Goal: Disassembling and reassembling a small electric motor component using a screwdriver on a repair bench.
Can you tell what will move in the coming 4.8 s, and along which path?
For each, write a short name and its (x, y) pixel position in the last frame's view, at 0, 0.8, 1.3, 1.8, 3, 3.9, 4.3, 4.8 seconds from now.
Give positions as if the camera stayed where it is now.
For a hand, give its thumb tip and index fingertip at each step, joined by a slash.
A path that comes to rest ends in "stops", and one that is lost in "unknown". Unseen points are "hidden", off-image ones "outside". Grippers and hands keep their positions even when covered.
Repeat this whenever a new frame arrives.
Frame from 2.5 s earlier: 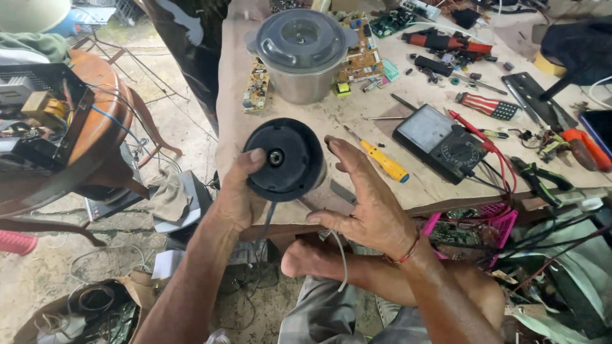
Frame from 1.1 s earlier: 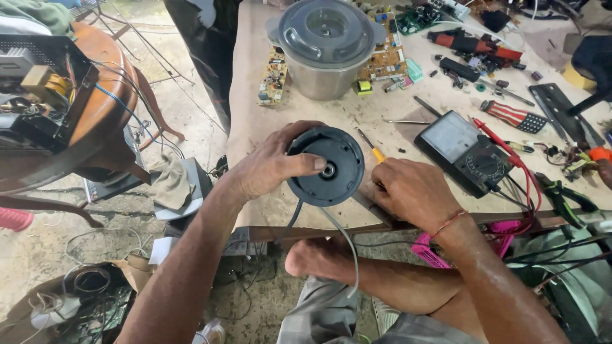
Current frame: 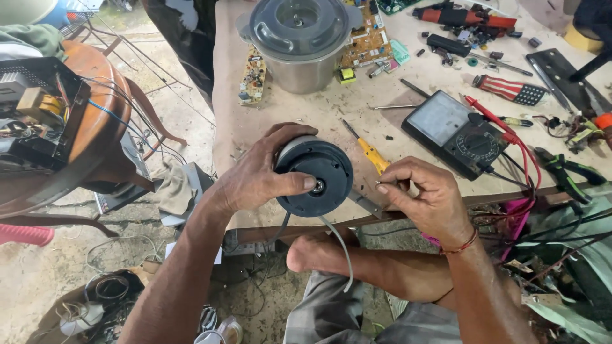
black and steel cylindrical motor unit: (314, 177) (328, 181) (324, 177) (321, 175) (324, 182) (294, 143) (296, 140) (304, 153)
small metal screw: (378, 183) (374, 189) (367, 187) (369, 185) (358, 177) hidden hidden hidden
left hand: (317, 185)/(317, 130) (337, 189)/(327, 133) (331, 181)/(323, 129) (329, 180)/(322, 130) (335, 190)/(318, 133) (294, 131)/(300, 115) (292, 127)/(299, 119) (308, 146)/(305, 125)
right hand: (377, 187)/(380, 179) (376, 192)/(378, 185) (371, 186)/(373, 181) (374, 183)/(374, 180) (362, 181)/(361, 173) (369, 122)/(373, 126) (370, 129)/(372, 128) (368, 129)/(369, 126)

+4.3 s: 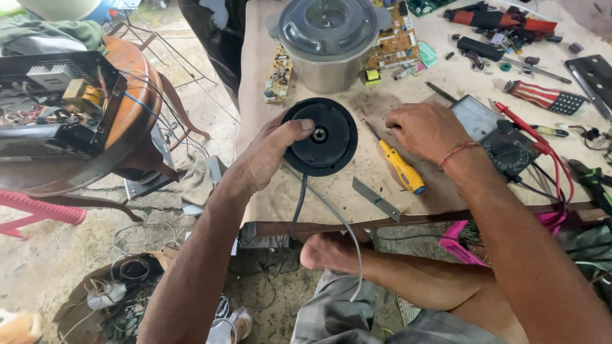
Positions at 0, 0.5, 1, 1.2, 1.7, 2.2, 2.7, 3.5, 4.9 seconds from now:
black and steel cylindrical motor unit: (319, 137) (327, 150) (320, 141) (322, 144) (326, 154) (331, 157) (336, 155) (343, 161) (333, 154)
small metal screw: hidden hidden hidden hidden hidden (401, 116) (359, 191) (360, 195) (358, 187)
left hand: (317, 124)/(323, 117) (332, 143)/(330, 123) (321, 129)/(326, 122) (322, 132)/(326, 122) (327, 150)/(327, 119) (324, 150)/(327, 124) (340, 148)/(326, 120) (346, 160)/(328, 124) (332, 152)/(315, 123)
right hand: (393, 130)/(395, 129) (391, 130)/(392, 127) (371, 103)/(371, 102) (351, 99)/(351, 99) (348, 98)/(349, 98) (406, 121)/(406, 116) (361, 194)/(364, 188) (356, 197)/(360, 193) (359, 189)/(367, 184)

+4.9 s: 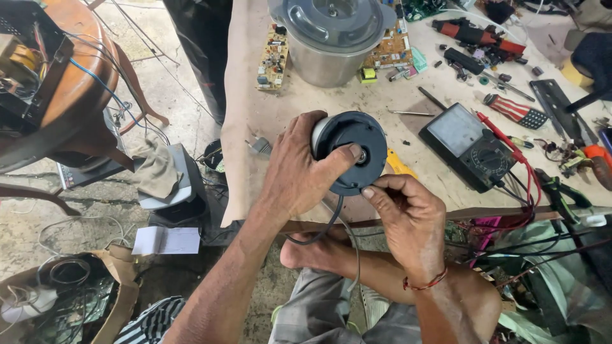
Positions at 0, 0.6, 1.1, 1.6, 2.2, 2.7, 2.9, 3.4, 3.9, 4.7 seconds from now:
black and steel cylindrical motor unit: (350, 153) (345, 144) (343, 140) (342, 137) (338, 127) stops
yellow screwdriver: (398, 164) (398, 164) (398, 164) (399, 165) (498, 153) (468, 152) (466, 152) (447, 172) (445, 143) (446, 130)
small metal screw: (364, 187) (366, 179) (360, 172) hidden hidden hidden hidden hidden hidden hidden
left hand: (358, 151)/(327, 118) (352, 134)/(326, 116) (352, 129)/(326, 112) (353, 125)/(328, 111) (338, 111)/(332, 103) stops
right hand: (366, 189)/(374, 185) (372, 179)/(368, 176) (371, 183)/(361, 174) (400, 185)/(413, 168) (523, 158)/(551, 145) (492, 154)/(522, 127) (488, 155)/(524, 126) (466, 189)/(464, 157) (454, 162)/(450, 94) (444, 143)/(456, 51)

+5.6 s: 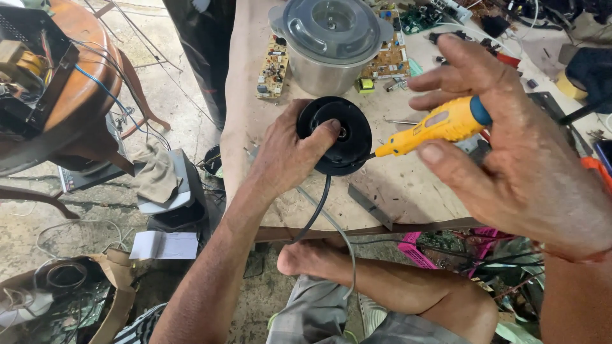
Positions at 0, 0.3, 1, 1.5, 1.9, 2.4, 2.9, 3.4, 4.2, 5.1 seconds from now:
black and steel cylindrical motor unit: (335, 137) (333, 135) (335, 136) (334, 134) (333, 136) (331, 136) (331, 136) (334, 135) (330, 133) (331, 118)
yellow screwdriver: (430, 129) (430, 131) (430, 124) (429, 125) (425, 124) (422, 120) (422, 120) (425, 122) (485, 120) (372, 176)
left hand: (333, 124)/(325, 115) (333, 123)/(325, 114) (334, 123)/(326, 114) (331, 123)/(326, 114) (332, 123)/(326, 113) (330, 122)/(324, 113) (330, 122)/(325, 114) (330, 122)/(325, 114) (329, 121)/(320, 106) (370, 140)/(305, 78)
right hand: (424, 146)/(445, 47) (432, 147)/(454, 37) (426, 137)/(451, 32) (422, 140)/(454, 31) (410, 139)/(447, 38) (408, 135)/(445, 34) (412, 139)/(442, 41) (421, 141)/(442, 41) (484, 110)/(509, 78) (371, 188)/(357, 171)

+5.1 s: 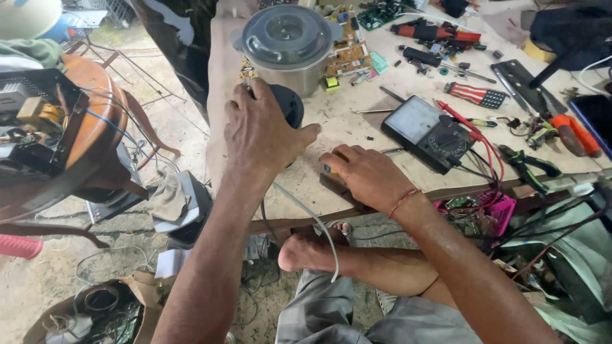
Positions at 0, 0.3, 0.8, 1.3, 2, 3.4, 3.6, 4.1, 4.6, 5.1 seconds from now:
black and steel cylindrical motor unit: (282, 115) (278, 118) (287, 132) (290, 135) (292, 132) (272, 145) (275, 150) (290, 159) (295, 161) (301, 170)
black analog multimeter: (427, 134) (422, 129) (459, 115) (477, 115) (475, 122) stops
small metal screw: hidden hidden hidden hidden (389, 126) (353, 129) (350, 143) (335, 171) (347, 152) (334, 156)
left hand: (318, 128)/(255, 85) (300, 125)/(254, 85) (292, 159)/(294, 89) (298, 159)/(300, 103) (288, 112)/(301, 97) (246, 102)/(294, 100) (260, 117)/(298, 105) (283, 149)/(307, 119) (306, 206)/(310, 131) (307, 213)/(298, 120)
right hand: (340, 174)/(325, 160) (416, 159)/(433, 113) (443, 146)/(473, 111) (458, 145)/(492, 111) (394, 127)/(392, 124) (359, 124)/(356, 122) (356, 139)/(353, 134) (341, 172)/(341, 169) (353, 155)/(355, 148) (340, 158)/(338, 152)

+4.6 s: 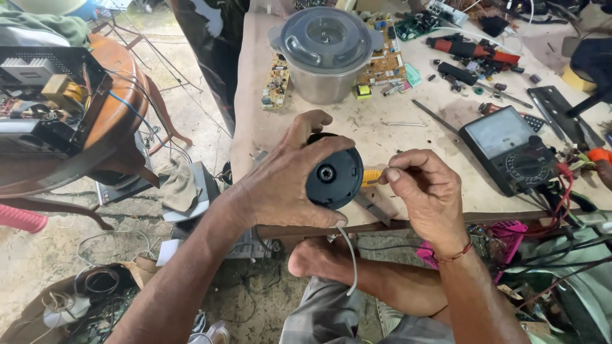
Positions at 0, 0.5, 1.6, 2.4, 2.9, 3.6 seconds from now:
black and steel cylindrical motor unit: (333, 174) (338, 183) (349, 201) (343, 182) stops
yellow screwdriver: (375, 176) (375, 176) hidden (371, 179) (442, 142) (451, 167)
small metal screw: (384, 169) (369, 171) (362, 168) hidden hidden hidden
left hand: (340, 222)/(352, 145) (337, 228)/(342, 132) (353, 233)/(357, 159) (338, 228)/(361, 162) (334, 222)/(354, 156) (337, 224)/(346, 148)
right hand: (390, 172)/(392, 166) (375, 174)/(373, 167) (367, 174)/(367, 169) (375, 188)/(363, 164) (430, 153)/(435, 124) (438, 172)/(515, 148)

